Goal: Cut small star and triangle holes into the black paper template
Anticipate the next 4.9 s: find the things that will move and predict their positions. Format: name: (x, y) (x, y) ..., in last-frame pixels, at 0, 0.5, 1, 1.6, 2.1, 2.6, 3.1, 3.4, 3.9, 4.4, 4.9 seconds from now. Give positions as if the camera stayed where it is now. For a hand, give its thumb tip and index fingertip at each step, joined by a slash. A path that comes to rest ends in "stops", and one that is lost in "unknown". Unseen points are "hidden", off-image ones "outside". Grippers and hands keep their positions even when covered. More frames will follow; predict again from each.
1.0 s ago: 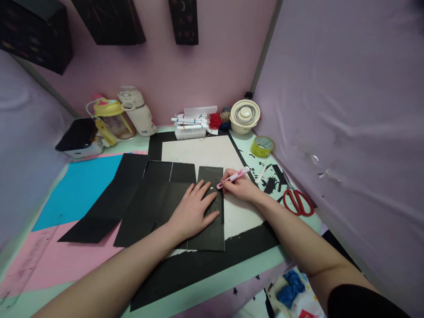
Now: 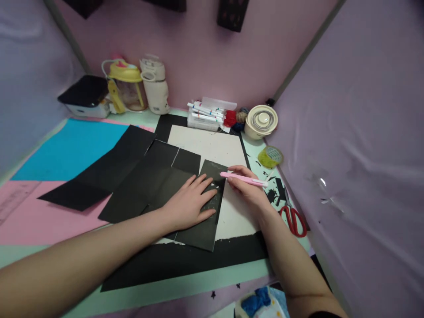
pink pen-style craft knife: (244, 178) (242, 175) (243, 182) (242, 191) (241, 190) (241, 190) (241, 190) (241, 191) (241, 190) (241, 189) (247, 182)
black paper template: (147, 181) (140, 181) (139, 180) (136, 180) stops
right hand: (229, 178)/(229, 173) (229, 174)/(231, 178) (227, 177)/(227, 180) (225, 187)/(224, 188) (224, 186)/(222, 188) (224, 188)/(222, 190) (224, 187)/(222, 189) (224, 187)/(223, 189) (224, 187)/(223, 189) (223, 186)/(223, 189) (233, 177)/(233, 177)

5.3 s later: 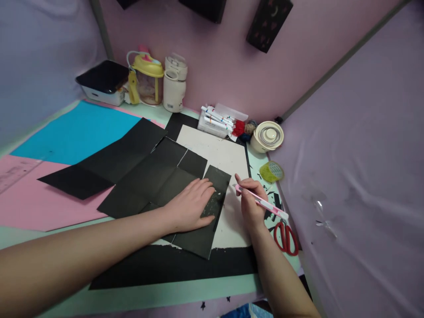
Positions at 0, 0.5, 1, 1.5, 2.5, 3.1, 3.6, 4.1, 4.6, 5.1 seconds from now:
pink pen-style craft knife: (260, 201) (263, 186) (292, 189) (301, 190) (290, 188) (275, 186) (244, 191) stops
black paper template: (148, 178) (148, 185) (155, 185) (164, 190) (164, 190) (164, 190) (162, 184) (158, 181) stops
left hand: (214, 215)/(215, 192) (212, 213)/(216, 195) (212, 211)/(215, 200) (286, 208)/(270, 196) (203, 205)/(199, 201) (124, 244)/(130, 228) (216, 193)/(221, 192) (220, 194)/(218, 188) stops
right hand: (242, 188)/(241, 188) (261, 177)/(260, 186) (295, 184)/(293, 192) (304, 185)/(301, 193) (295, 180)/(290, 190) (267, 173)/(264, 179) (234, 185)/(228, 177) stops

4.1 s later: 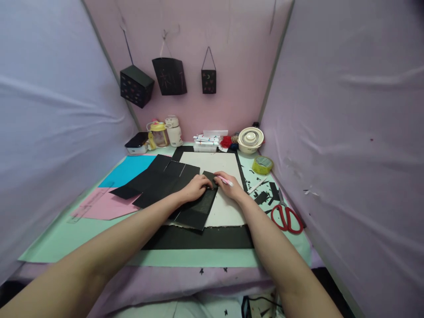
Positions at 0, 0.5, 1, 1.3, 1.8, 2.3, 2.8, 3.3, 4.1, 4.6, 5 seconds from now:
pink pen-style craft knife: (225, 181) (226, 181) (226, 181) (226, 181) (225, 181) (226, 182) (225, 181) (224, 182) (225, 183) (228, 181) (237, 171)
left hand: (212, 189)/(211, 186) (212, 189)/(212, 185) (213, 189)/(212, 186) (215, 190)/(215, 185) (214, 187)/(214, 183) (214, 186)/(214, 182) (215, 187)/(215, 182) (215, 184)/(214, 180) (183, 211)/(191, 203) (186, 213)/(192, 201) (195, 209)/(198, 197)
right hand: (215, 178)/(212, 176) (216, 178)/(213, 176) (216, 178)/(213, 176) (216, 178)/(213, 176) (215, 178)/(213, 176) (215, 178)/(212, 176) (215, 179)/(212, 176) (215, 179)/(212, 176) (216, 179)/(212, 176) (217, 176)/(216, 173) (223, 164)/(221, 165)

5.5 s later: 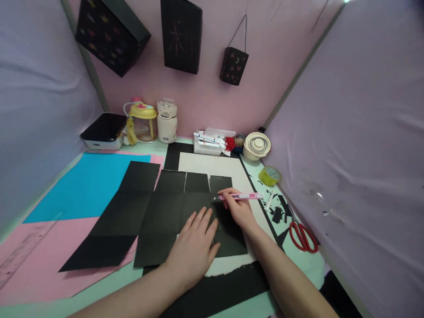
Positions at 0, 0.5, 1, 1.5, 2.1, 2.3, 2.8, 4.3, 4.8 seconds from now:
pink pen-style craft knife: (238, 197) (247, 198) (241, 202) (245, 200) (238, 198) (238, 199) stops
right hand: (224, 191)/(220, 193) (229, 194)/(227, 194) (224, 199)/(225, 201) (228, 194)/(229, 198) (222, 196)/(226, 203) (221, 196)/(226, 203) stops

